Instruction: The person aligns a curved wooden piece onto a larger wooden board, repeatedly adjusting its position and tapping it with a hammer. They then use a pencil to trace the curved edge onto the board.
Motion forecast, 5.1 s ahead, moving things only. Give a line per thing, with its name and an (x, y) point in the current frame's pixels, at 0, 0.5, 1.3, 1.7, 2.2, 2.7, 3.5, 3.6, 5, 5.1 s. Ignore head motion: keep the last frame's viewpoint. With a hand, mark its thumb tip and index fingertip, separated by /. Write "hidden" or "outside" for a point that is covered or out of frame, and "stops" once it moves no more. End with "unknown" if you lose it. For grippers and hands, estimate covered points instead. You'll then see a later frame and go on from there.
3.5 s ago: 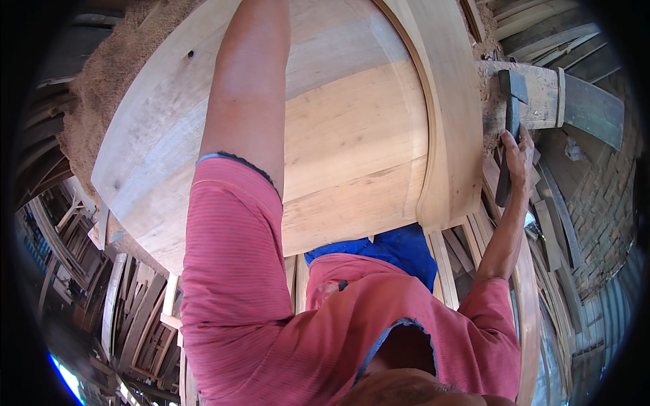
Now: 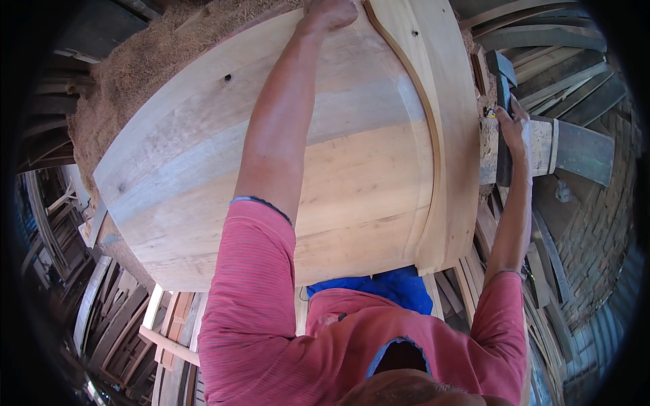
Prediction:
dark hatchet-style hammer: (504, 107) (490, 94) (518, 161) (508, 147) (503, 162) stops
curved wooden rail: (454, 117) (454, 117) (454, 117) (454, 117) (455, 105) (456, 115) (440, 119) (439, 120) (443, 166) (441, 163)
large wooden board: (279, 157) (277, 158) (261, 167) (250, 162) (244, 153) (254, 154) (281, 155) (284, 154) (290, 170) (290, 170)
left hand: (346, 5)/outside (344, 5)/outside (373, 20)/outside (349, 2)/outside (343, 9)/outside (377, 43)/(364, 16) (392, 101)/(365, 68) (388, 99)/(370, 64) (378, 93)/(366, 57) (379, 93)/(367, 58)
right hand: (496, 110)/(504, 94) (487, 100)/(496, 80) (510, 168)/(522, 163) (502, 138)/(515, 130) (479, 111)/(480, 112) (478, 111)/(479, 113) (462, 106)/(464, 109) (461, 105)/(464, 104) (463, 204)/(466, 194) (461, 202)/(464, 194)

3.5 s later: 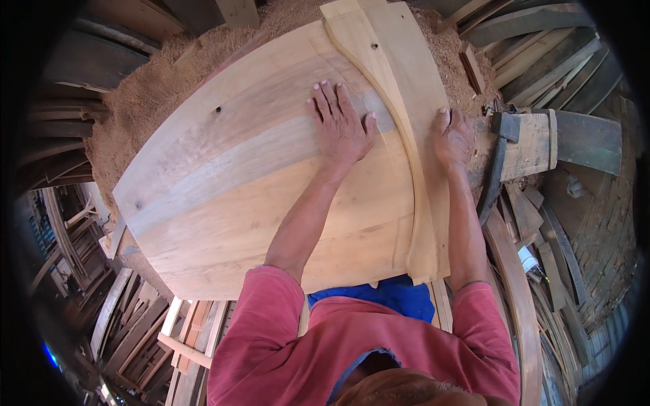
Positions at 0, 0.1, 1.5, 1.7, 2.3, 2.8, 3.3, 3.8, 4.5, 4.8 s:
curved wooden rail: (424, 127) (422, 127) (433, 174) (431, 170) (439, 167) (448, 196) stops
left hand: (371, 114)/(341, 86) (368, 113)/(346, 82) (359, 108)/(343, 75) (360, 108)/(344, 75) (371, 111)/(356, 78) (366, 107)/(352, 76) unknown
right hand: (445, 111)/(450, 114) (444, 110)/(449, 108) (455, 211)/(461, 200) (453, 209)/(458, 200) (460, 205)/(465, 201) (441, 368)/(382, 347) (436, 405)/(378, 405) (385, 388)/(337, 375) (476, 283)/(473, 273) (452, 270)/(450, 265)

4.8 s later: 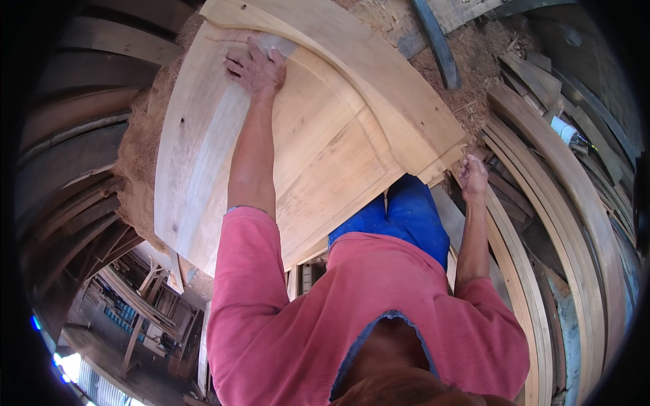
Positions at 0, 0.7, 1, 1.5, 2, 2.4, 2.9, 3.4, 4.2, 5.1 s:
curved wooden rail: (361, 55) (385, 79) (386, 96) (384, 93) (389, 81) (371, 71) (371, 68) (368, 66) (365, 68) (352, 63)
left hand: (272, 48)/(246, 37) (275, 48)/(246, 37) (282, 55)/(246, 35) (265, 71)/(238, 57) stops
right hand: (472, 157)/(467, 153) (458, 150)/(451, 145) (450, 153)/(443, 145) (444, 155)/(441, 145) (435, 161)/(431, 156) (428, 165)/(428, 161) (423, 170)/(426, 162) (422, 172)/(424, 165) (425, 173)/(425, 168) (432, 178)/(426, 173)

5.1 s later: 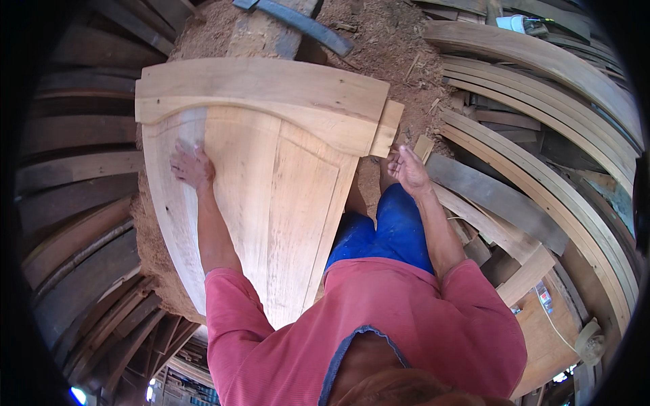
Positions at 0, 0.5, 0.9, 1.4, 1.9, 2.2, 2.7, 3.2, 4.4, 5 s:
curved wooden rail: (262, 85) (262, 85) (262, 85) (262, 85) (262, 85) (262, 85) (262, 85) (262, 85) (259, 69) (277, 60)
large wooden board: (239, 198) (239, 198) (239, 198) (239, 198) (239, 198) (239, 198) (239, 198) (239, 198) (239, 198) (253, 241)
dark pencil: hidden hidden hidden hidden hidden hidden hidden (402, 40) (408, 55) (410, 41)
left hand: (198, 144)/(176, 143) (188, 156)/(169, 154) (191, 154)/(174, 153) (197, 157)/(179, 156) (196, 166)/(177, 168) (191, 165)/(174, 169) (191, 166)/(174, 170) (198, 160)/(178, 161) (311, 219)/(285, 216) (316, 270)/(320, 255)
right hand: (402, 149)/(393, 147) (406, 166)/(403, 167) (422, 133)/(419, 133) (391, 41)/(392, 38) (377, 5)/(377, 1) (380, 22)/(382, 20) (385, 37)/(389, 38) (410, 42)/(413, 48) (398, 61)/(390, 68) (398, 49)/(393, 54)

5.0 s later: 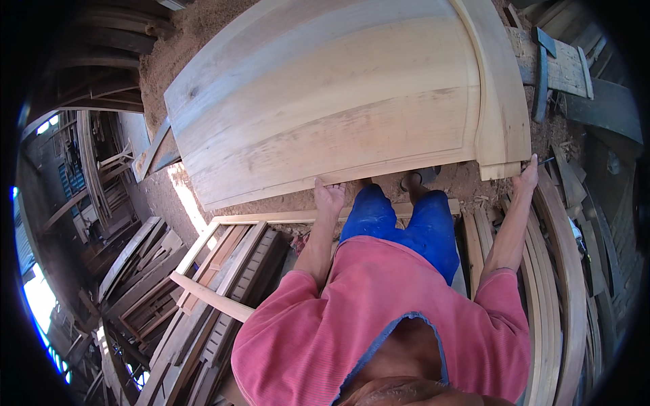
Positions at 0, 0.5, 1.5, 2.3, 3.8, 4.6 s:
curved wooden rail: (500, 66) (497, 105) (502, 116) stops
large wooden board: (315, 96) (312, 101) (314, 103) hidden (334, 89) (333, 90)
dark pencil: (543, 161) (494, 197) (412, 185) (407, 179) (507, 167) (505, 163)
right hand: (535, 155)/(527, 152) (488, 187)/(482, 179) (404, 168)/(407, 166) (399, 163)/(403, 160) (500, 151)/(501, 150) (499, 149)/(498, 147)

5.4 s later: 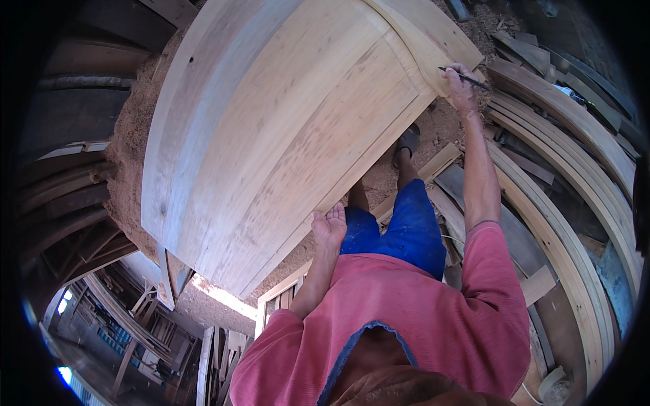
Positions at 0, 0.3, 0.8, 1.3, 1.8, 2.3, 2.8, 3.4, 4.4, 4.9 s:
large wooden board: (269, 127) (271, 126) (270, 125) (269, 127) (268, 130) (261, 126) (249, 127) stops
dark pencil: (464, 78) (464, 78) (466, 79) (466, 78) (464, 79) (477, 127) (395, 141) stops
left hand: (312, 210)/(325, 200) (312, 210)/(324, 200) (312, 210)/(325, 200) (313, 209)/(325, 200) (313, 209)/(326, 199) (314, 199)/(332, 191) (323, 193)/(342, 196) (280, 142)/(243, 132) stops
right hand: (450, 69)/(447, 69) (450, 70)/(447, 69) (450, 69)/(447, 69) (450, 70)/(447, 70) (450, 70)/(447, 71) (474, 112)/(472, 105) (382, 132)/(377, 136) (384, 131)/(381, 136) (387, 130)/(383, 140) (386, 130)/(384, 143)

